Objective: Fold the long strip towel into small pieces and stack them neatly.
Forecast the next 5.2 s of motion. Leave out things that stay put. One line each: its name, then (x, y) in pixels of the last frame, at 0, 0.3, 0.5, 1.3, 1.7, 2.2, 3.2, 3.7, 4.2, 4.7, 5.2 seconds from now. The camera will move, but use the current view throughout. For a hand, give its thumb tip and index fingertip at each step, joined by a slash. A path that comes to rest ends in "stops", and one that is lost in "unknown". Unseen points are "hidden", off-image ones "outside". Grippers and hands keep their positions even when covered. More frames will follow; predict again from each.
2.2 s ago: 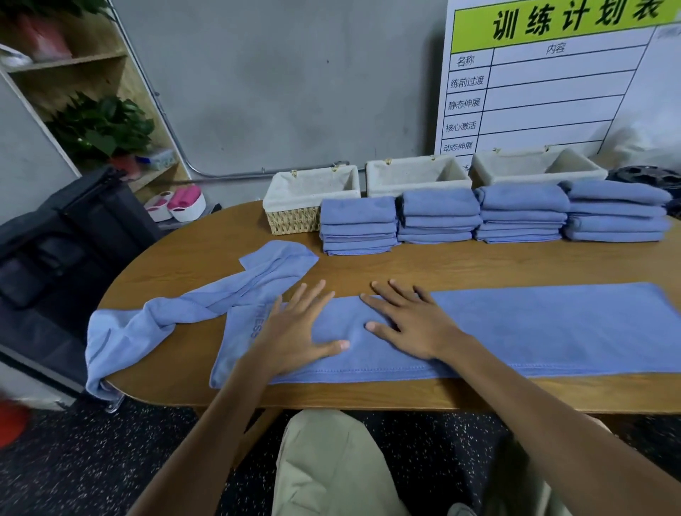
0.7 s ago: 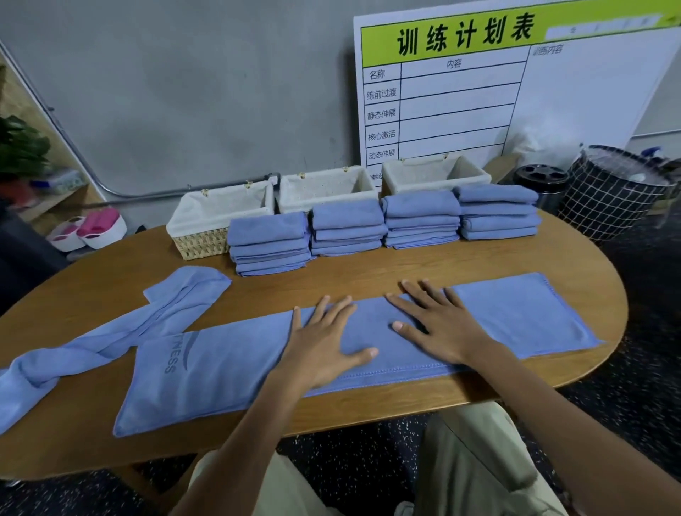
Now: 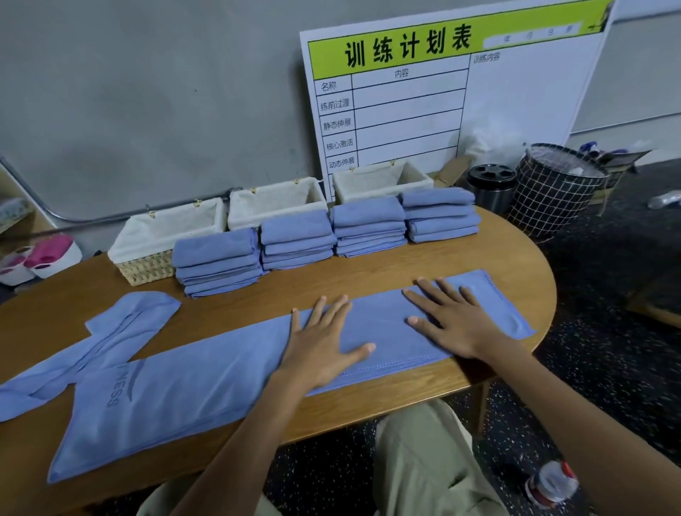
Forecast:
blue towel: (298, 356) (298, 356) (298, 356) (303, 350) (298, 340) (296, 349) (263, 360) (258, 367) (275, 356) stops
left hand: (372, 344)/(349, 299) (408, 313)/(397, 295) (411, 303)/(395, 300) (491, 257)/(491, 247) (488, 260)/(490, 252) (474, 248)/(479, 240) (38, 260)/(120, 277) (69, 326)/(106, 343) (238, 336)/(244, 317) (246, 341)/(236, 309) (218, 343)/(206, 318)
right hand: (416, 317)/(406, 285) (443, 305)/(425, 284) (481, 302)/(464, 281) (493, 293)/(504, 296) (499, 289)/(504, 294) (492, 278)/(491, 288) (111, 340)/(116, 351) (64, 407)/(82, 425) (260, 334)/(255, 332) (307, 305)/(305, 292) (338, 321)/(361, 317)

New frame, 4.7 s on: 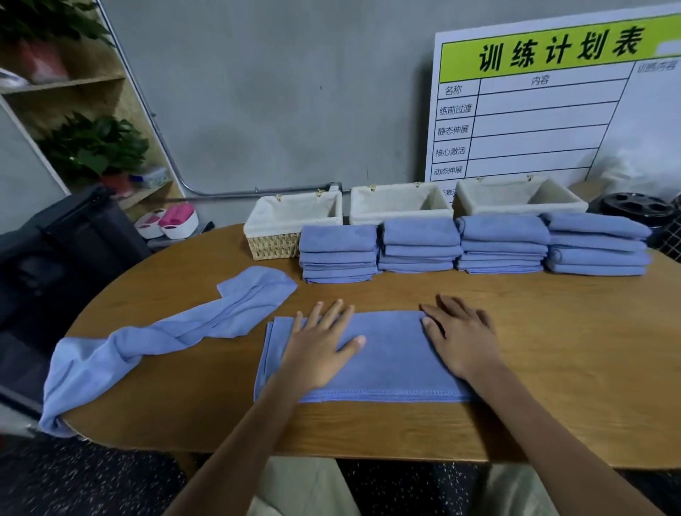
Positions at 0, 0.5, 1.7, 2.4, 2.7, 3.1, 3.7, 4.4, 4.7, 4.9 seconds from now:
blue towel: (378, 356) (378, 356) (430, 348) (393, 343) (375, 357) (391, 356) (387, 348) (373, 311) (370, 330) (377, 337)
left hand: (362, 339)/(352, 304) (336, 334)/(323, 306) (475, 241)/(481, 252) (318, 269)/(341, 297) (349, 296)/(358, 296) (393, 342)/(379, 303) (366, 300)/(363, 291) (352, 273)/(354, 264) (349, 320)/(350, 307) (352, 325)/(357, 312)
right hand: (428, 316)/(423, 302) (464, 343)/(487, 344) (521, 304)/(528, 276) (332, 374)/(338, 355) (378, 317)/(377, 320) (413, 332)/(418, 313) (392, 314)/(395, 307) (379, 273)/(375, 260) (386, 317)/(378, 300) (396, 316)/(388, 303)

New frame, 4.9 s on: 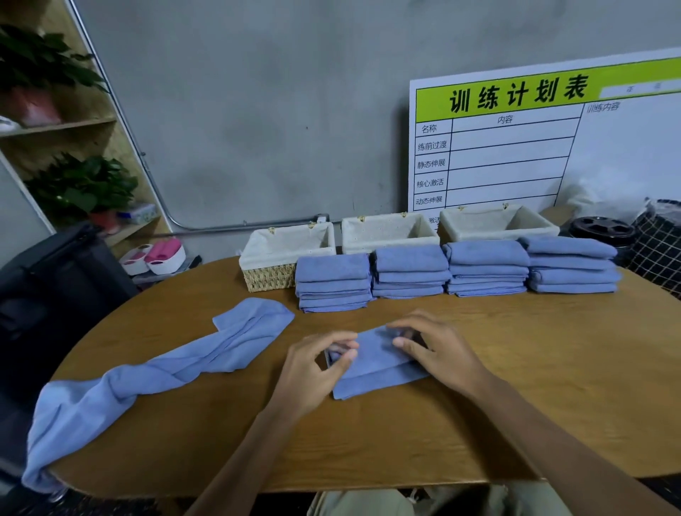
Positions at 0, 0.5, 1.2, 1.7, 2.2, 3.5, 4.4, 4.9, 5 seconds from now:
blue towel: (378, 362) (379, 365) (380, 352) (381, 354) (372, 356) (358, 292) (263, 316) (262, 298) (265, 296)
blue towel: (154, 375) (154, 375) (154, 375) (154, 375) (154, 375) (197, 399) (222, 398) stops
left hand: (354, 351)/(358, 338) (365, 358)/(354, 340) (362, 336)/(356, 338) (364, 344)/(357, 325) (353, 351)/(345, 320) (327, 367)/(331, 364) (244, 308)/(222, 297) (247, 295)/(225, 288) (251, 293)/(229, 286)
right hand: (395, 340)/(387, 328) (384, 343)/(390, 326) (391, 325)/(399, 328) (393, 330)/(396, 321) (385, 331)/(396, 314) (377, 269)/(385, 254) (285, 306)/(297, 310) (283, 300)/(290, 292) (284, 301)/(290, 293)

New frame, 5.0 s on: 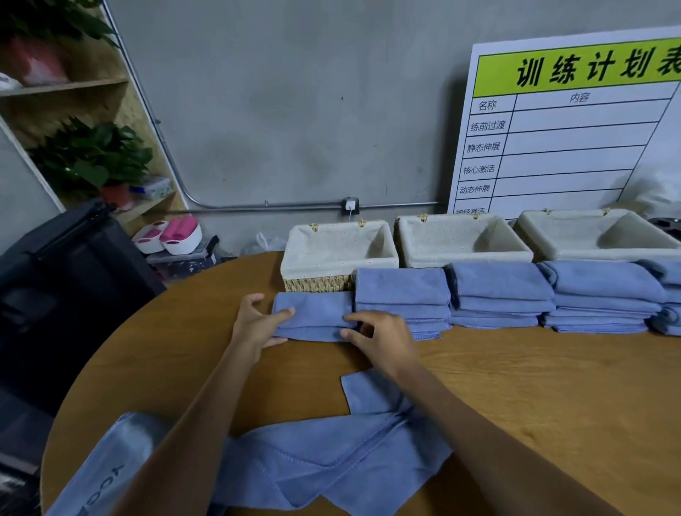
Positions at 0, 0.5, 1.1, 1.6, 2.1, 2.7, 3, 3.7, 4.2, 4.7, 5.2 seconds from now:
blue towel: (271, 463) (276, 458) (312, 459) (366, 474) (450, 391) (611, 301) (678, 271) hidden (499, 429) (474, 447) (474, 447)
left hand: (295, 309)/(266, 296) (303, 321)/(297, 320) (452, 401)/(449, 404) (454, 375)/(450, 368) (368, 301)/(367, 320) (405, 170)/(352, 201) (358, 97)/(307, 143) (357, 64)/(188, 142) (363, 323)/(345, 325) (355, 358)/(340, 350) (350, 378)/(331, 346)
right hand: (341, 328)/(346, 315) (351, 391)/(348, 373) (529, 345)/(518, 349) (468, 385)/(481, 408) (528, 262)/(534, 272) outside outside unknown

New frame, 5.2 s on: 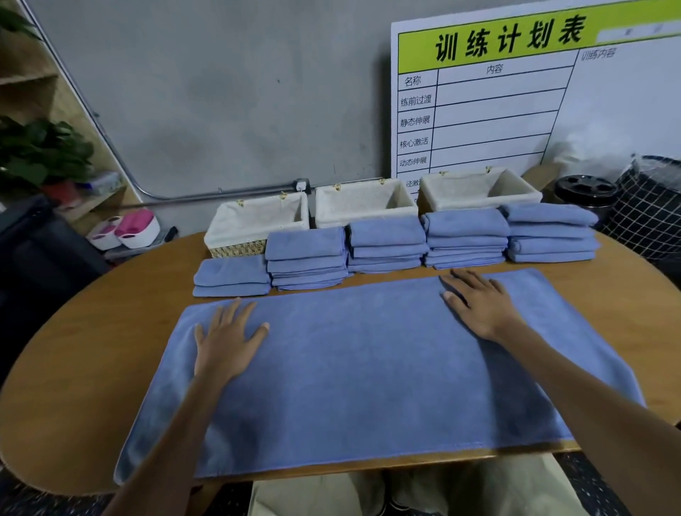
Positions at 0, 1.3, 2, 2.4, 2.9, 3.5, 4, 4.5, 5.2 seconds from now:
blue towel: (367, 367) (365, 365) (354, 357) (361, 361) (362, 340) (363, 344) (356, 345) stops
left hand: (265, 323)/(251, 301) (241, 304)/(239, 303) (229, 290)/(229, 292) (210, 331)/(210, 328) (218, 357)/(217, 345) (214, 379)/(218, 370) (227, 353)/(238, 338) (242, 354)/(228, 324) (249, 351)/(228, 317)
right hand: (448, 292)/(446, 273) (446, 278)/(451, 278) (449, 255)/(452, 261) (464, 295)/(475, 292) (457, 312)/(461, 306) (472, 344)/(473, 328) (427, 331)/(435, 331) (336, 350)/(338, 313) (382, 354)/(379, 312)

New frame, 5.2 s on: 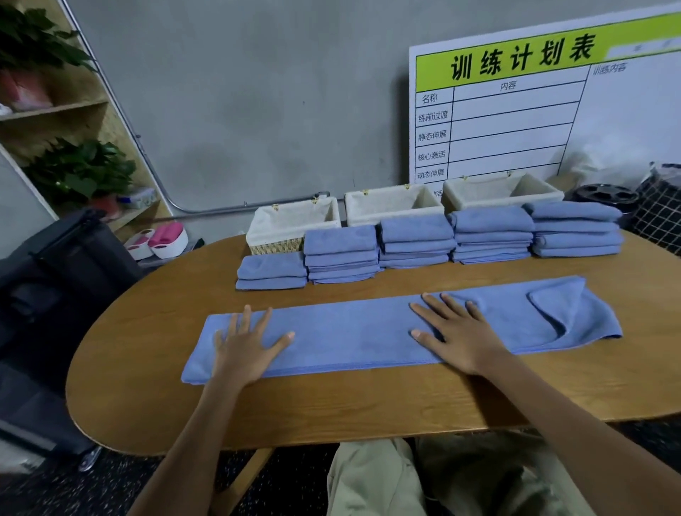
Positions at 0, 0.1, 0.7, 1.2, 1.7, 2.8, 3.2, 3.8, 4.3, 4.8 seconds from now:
blue towel: (394, 331) (394, 331) (394, 331) (394, 331) (394, 331) (422, 317) (411, 320) (410, 319) (407, 318) (419, 319)
left hand: (292, 335)/(269, 307) (291, 334)/(268, 308) (373, 320)/(352, 292) (429, 325)/(405, 294) (519, 284)/(509, 274) (613, 320)/(608, 320) (621, 337)/(613, 332) (626, 341)/(614, 341) (623, 327)/(604, 311) (605, 284)/(607, 285)
right hand: (420, 331)/(412, 300) (419, 332)/(411, 300) (482, 328)/(470, 297) (563, 328)/(541, 298) (598, 302)/(605, 298) (619, 312)/(631, 306) (627, 314)/(639, 305) (625, 328)/(628, 305) (628, 327)/(629, 312) (617, 305)/(635, 307)

